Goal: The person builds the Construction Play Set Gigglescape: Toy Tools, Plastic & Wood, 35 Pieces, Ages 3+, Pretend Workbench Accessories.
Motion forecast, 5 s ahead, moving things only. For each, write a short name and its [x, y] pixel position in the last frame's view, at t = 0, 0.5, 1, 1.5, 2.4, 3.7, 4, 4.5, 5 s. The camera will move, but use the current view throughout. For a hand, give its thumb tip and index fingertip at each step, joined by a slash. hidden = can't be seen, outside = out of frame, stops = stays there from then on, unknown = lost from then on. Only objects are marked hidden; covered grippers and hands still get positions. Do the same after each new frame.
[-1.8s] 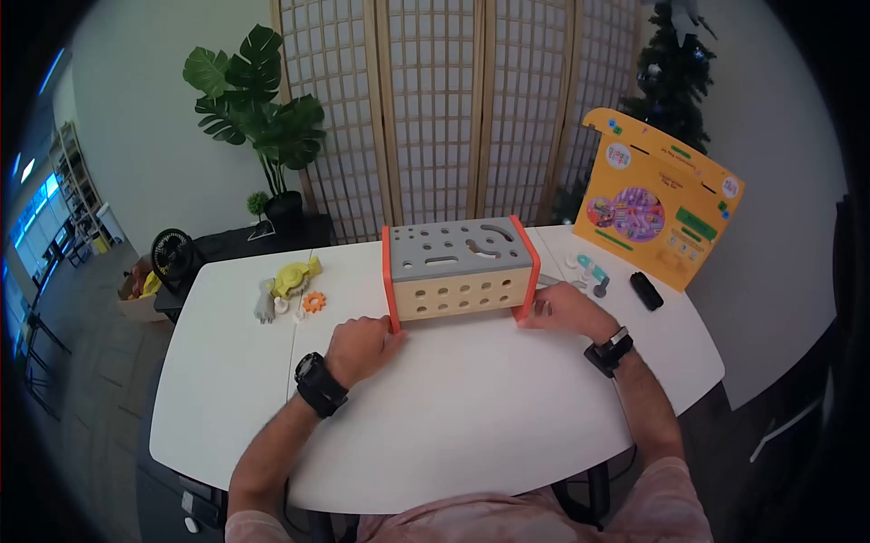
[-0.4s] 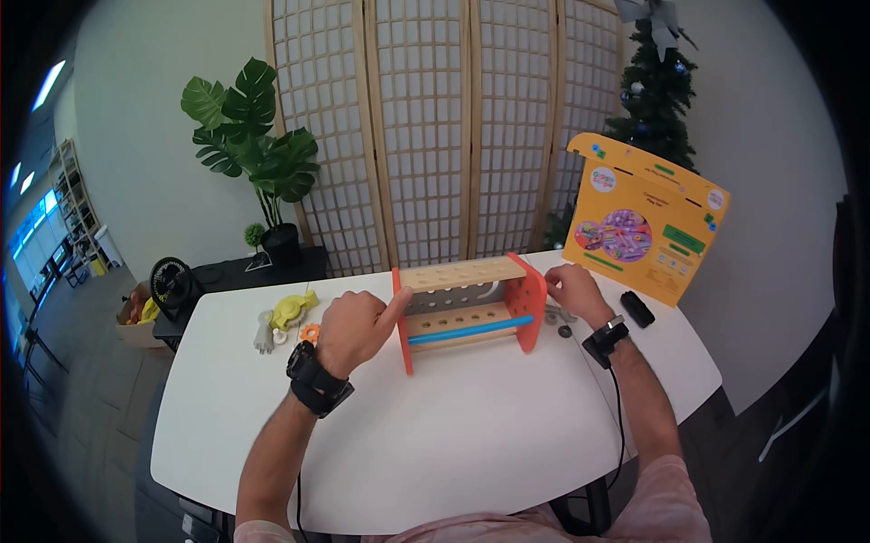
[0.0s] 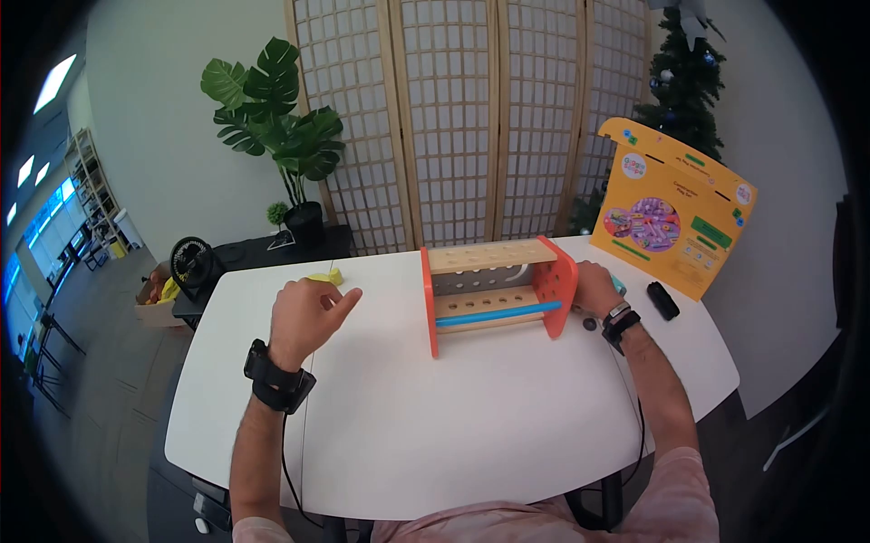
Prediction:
gray toy wrench: [611, 279] [635, 254] [632, 224] [475, 332] [458, 349] [479, 373] [480, 368] [472, 353] [472, 350]
white toy nut: [319, 322] [319, 322] [320, 330] [405, 341] [433, 337] [461, 347] [464, 341] hidden hidden
white toy bolt: [302, 315] [302, 315] [302, 315] [302, 315] [302, 315] hidden [306, 306] [384, 309] [416, 295]
left hand: [355, 292]/[337, 307] [314, 322]/[306, 320] [326, 334]/[320, 324] [398, 347]/[402, 321] [407, 339]/[420, 311] [301, 316]/[292, 307] [308, 307]/[299, 301] [386, 317]/[384, 304] [417, 310]/[420, 290]
right hand: [567, 292]/[571, 283] [639, 254]/[647, 247] [660, 249]/[667, 254] [513, 343]/[499, 320] [482, 371]/[469, 344] [496, 382]/[484, 383] [494, 376]/[484, 373] [480, 358]/[474, 349] [479, 355]/[474, 344]

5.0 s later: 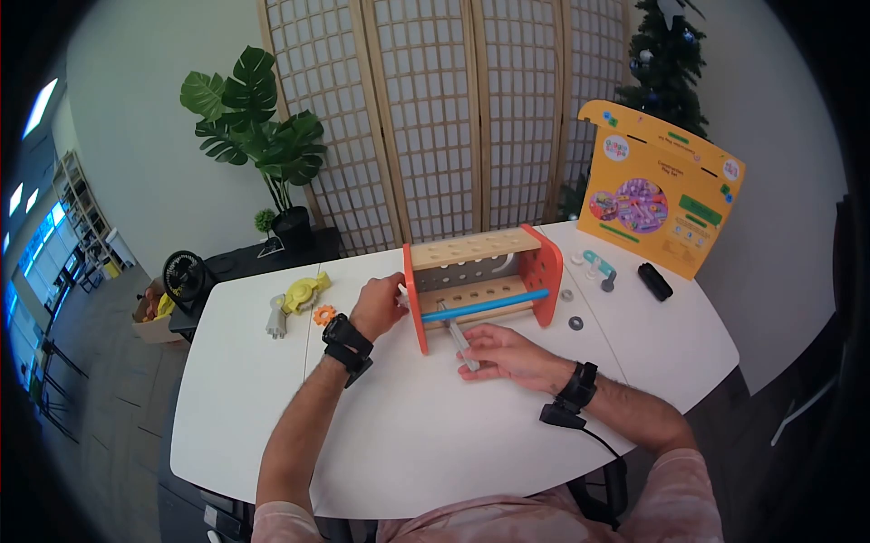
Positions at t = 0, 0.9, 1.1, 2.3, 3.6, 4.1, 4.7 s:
gray toy wrench: [461, 343] [433, 311] [433, 309] [428, 308] stops
left hand: [405, 307]/[406, 287] [412, 300]/[411, 277] [407, 298]/[410, 278] [402, 287]/[403, 286] [404, 286]/[404, 271] [403, 294]/[404, 277] [407, 298]/[409, 295]
right hand: [467, 348]/[463, 337] [438, 331]/[435, 318] [436, 328]/[432, 316] [429, 326]/[425, 325] stops

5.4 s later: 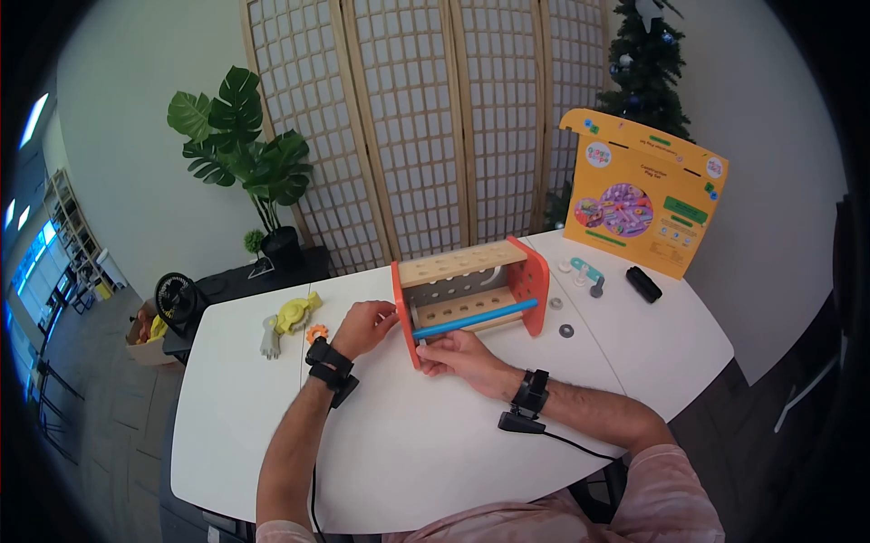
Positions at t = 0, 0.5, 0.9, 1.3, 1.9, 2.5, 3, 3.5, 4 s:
gray toy wrench: [417, 324] [435, 372] [423, 364] [445, 335] [438, 338] [459, 377] [458, 380] [444, 356] [447, 341]
dark gray toy nut: [565, 330] [565, 330] [565, 330] [565, 330] [568, 326] [494, 322] [466, 340] [443, 317] [445, 307]
left hand: [396, 314]/[398, 309] [363, 295]/[358, 284] [434, 371]/[437, 367] [445, 352]/[435, 349] [440, 355]/[429, 358] [471, 377]/[478, 397] [471, 380]/[481, 397] [456, 358]/[462, 363] [458, 346]/[464, 342]
right hand: [422, 347]/[417, 343] [456, 395]/[448, 393] [443, 396]/[425, 392] [538, 300]/[532, 298] [569, 331]/[565, 321] [502, 336]/[502, 316] [482, 356]/[476, 330] [599, 258]/[605, 245] [592, 285]/[600, 281]

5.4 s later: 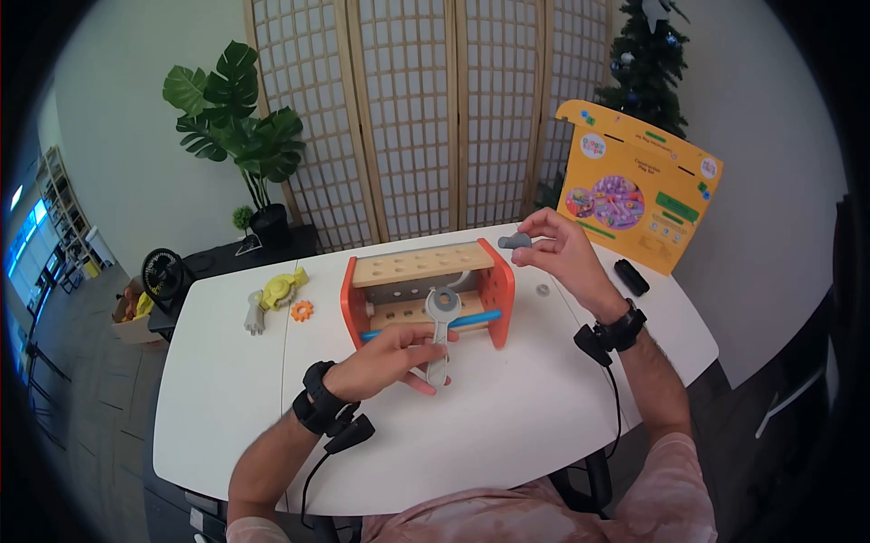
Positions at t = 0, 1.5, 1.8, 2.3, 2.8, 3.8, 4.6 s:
gray toy wrench: [440, 334] [450, 301] [450, 298] [449, 296] [448, 292] stops
dark gray toy bolt: [514, 242] [438, 244] stops
left hand: [445, 344]/[456, 338] [448, 300]/[455, 301] [449, 292]/[453, 298] [445, 288]/[457, 286] [444, 282]/[458, 279] [439, 276]/[453, 271] [439, 277]/[452, 272]
right hand: [520, 246]/[515, 224] [447, 243]/[433, 231] [446, 247]/[432, 235] [446, 240]/[437, 234] [422, 232]/[442, 233] [423, 234]/[449, 237] [423, 233]/[450, 238]

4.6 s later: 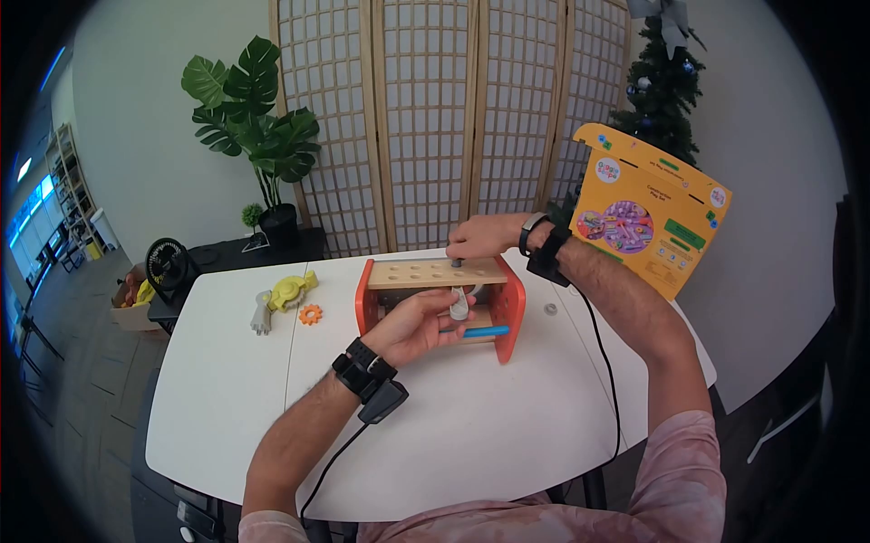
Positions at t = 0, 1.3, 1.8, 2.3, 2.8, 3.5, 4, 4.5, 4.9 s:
gray toy wrench: [459, 304] [460, 304] [461, 304] [459, 305] [459, 304] [460, 304] [461, 305] [467, 331] [503, 362]
right hand: [438, 246]/[463, 253] [444, 249]/[468, 249] [445, 255]/[468, 261] [443, 248]/[462, 254] [441, 254]/[470, 257] [441, 255]/[463, 254] [441, 260]/[461, 262] [472, 247]/[487, 256] [515, 375]/[497, 348]

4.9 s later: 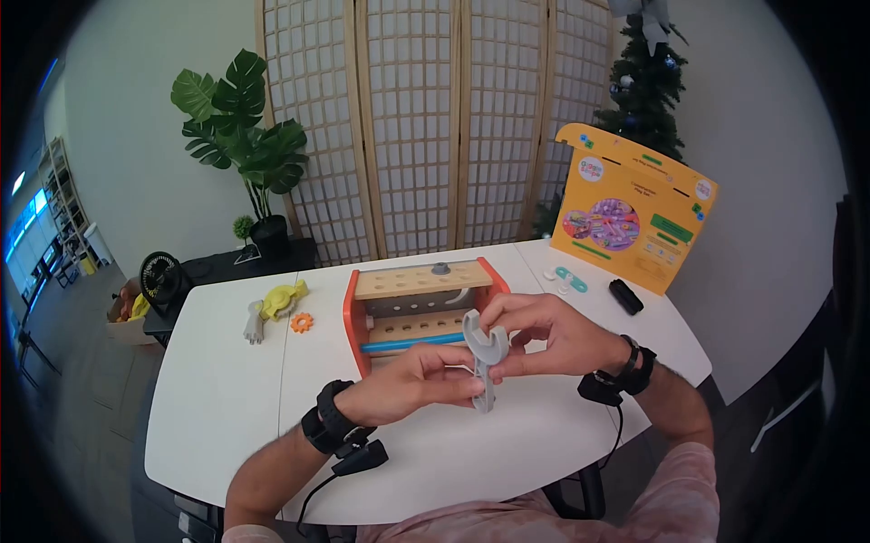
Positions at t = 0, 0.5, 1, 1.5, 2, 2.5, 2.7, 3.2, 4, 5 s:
toy workbench with red ends: [427, 311] [427, 311] [427, 311] [426, 311] [418, 292] stops
gray toy wrench: [484, 360] [575, 288] [575, 318] [578, 319] [582, 320] [582, 320] [582, 320] [582, 320] [582, 320] hidden
dark gray toy bolt: [440, 269] [440, 269] [440, 269] [440, 267] [444, 292] [445, 315] stops
white toy bolt: [549, 274] [549, 274] [549, 274] [549, 274] [549, 274] [549, 274] [549, 274] [549, 274] [549, 274] [519, 289]
left hand: [476, 379]/[494, 369] [425, 359]/[435, 346] [325, 287]/[331, 292] [348, 287]/[361, 300] [363, 339]/[358, 290] [361, 338]/[357, 306] [360, 339]/[356, 306] [345, 328]/[335, 288] [271, 295]/[268, 276] [308, 336]/[296, 320]
right hand: [497, 373]/[478, 347] [580, 295]/[584, 291] [580, 319]/[585, 309] [499, 268]/[484, 295] [485, 313]/[474, 282] [481, 321]/[475, 285] [480, 320]/[474, 286] [502, 318]/[491, 277] [566, 279]/[570, 274] [519, 306]/[518, 293]

